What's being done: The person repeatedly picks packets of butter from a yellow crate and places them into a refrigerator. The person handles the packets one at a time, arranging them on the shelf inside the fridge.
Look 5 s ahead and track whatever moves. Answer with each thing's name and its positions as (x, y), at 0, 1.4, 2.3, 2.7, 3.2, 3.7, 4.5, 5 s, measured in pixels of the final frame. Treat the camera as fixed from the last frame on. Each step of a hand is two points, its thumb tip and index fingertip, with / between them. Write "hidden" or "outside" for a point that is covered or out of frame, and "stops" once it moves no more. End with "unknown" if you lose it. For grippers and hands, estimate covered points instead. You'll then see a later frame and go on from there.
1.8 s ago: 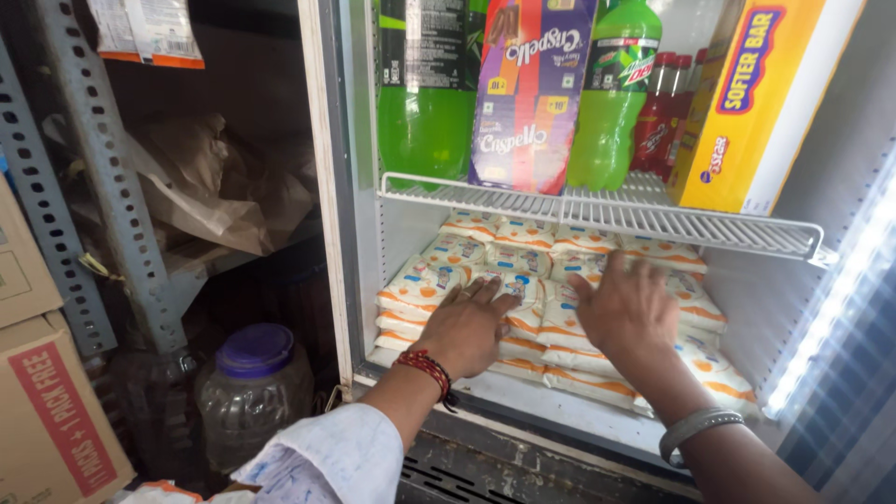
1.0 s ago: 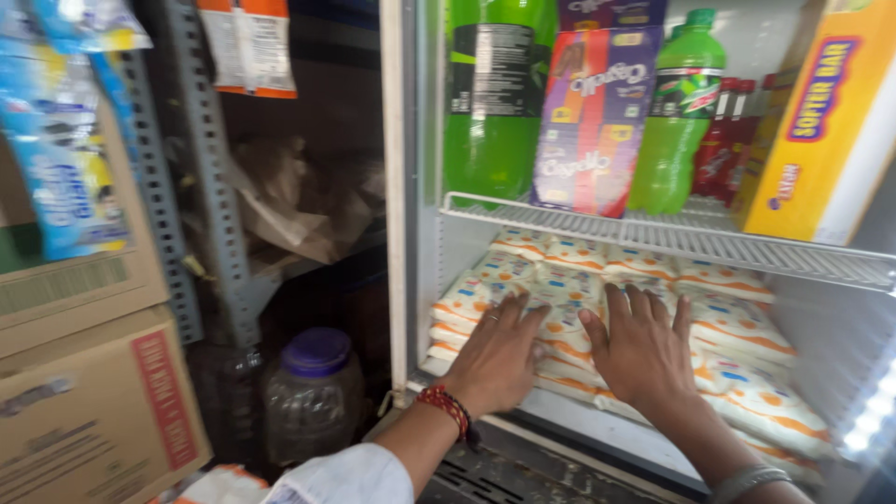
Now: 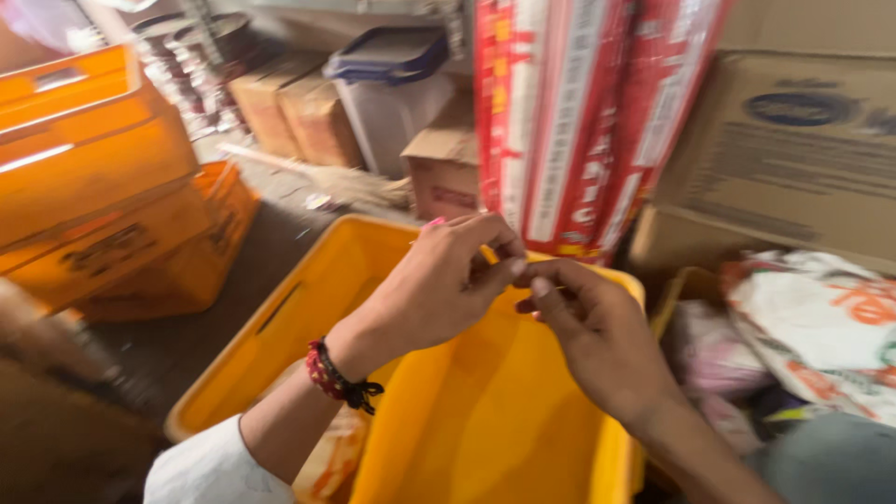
white and orange Amul packet: hidden (447, 302) (557, 262) (582, 280) (620, 302) outside hidden hidden
left hand: (515, 275)/(509, 263) (433, 249)/(451, 210) (467, 245)/(551, 237) (491, 247)/(577, 254) (574, 286)/(597, 277) outside unknown
right hand: (534, 288)/(518, 284) (443, 322)/(458, 264) (550, 296)/(568, 246) (566, 291)/(579, 258) (632, 296)/(605, 277) outside unknown

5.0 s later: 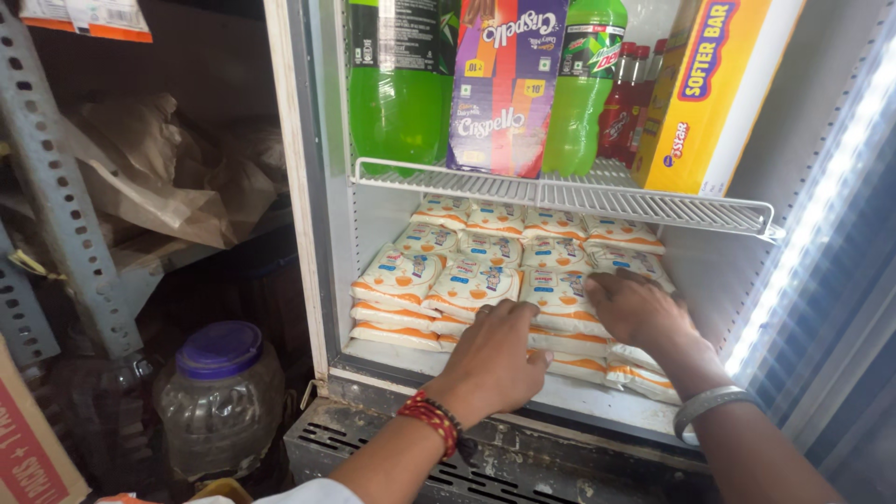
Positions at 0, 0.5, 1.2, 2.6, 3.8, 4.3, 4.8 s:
white and orange Amul packet: (630, 276) (635, 323) stops
left hand: (545, 357)/(528, 312) (513, 344)/(504, 307) outside unknown
right hand: (589, 282)/(596, 274) (562, 278)/(569, 252) outside unknown

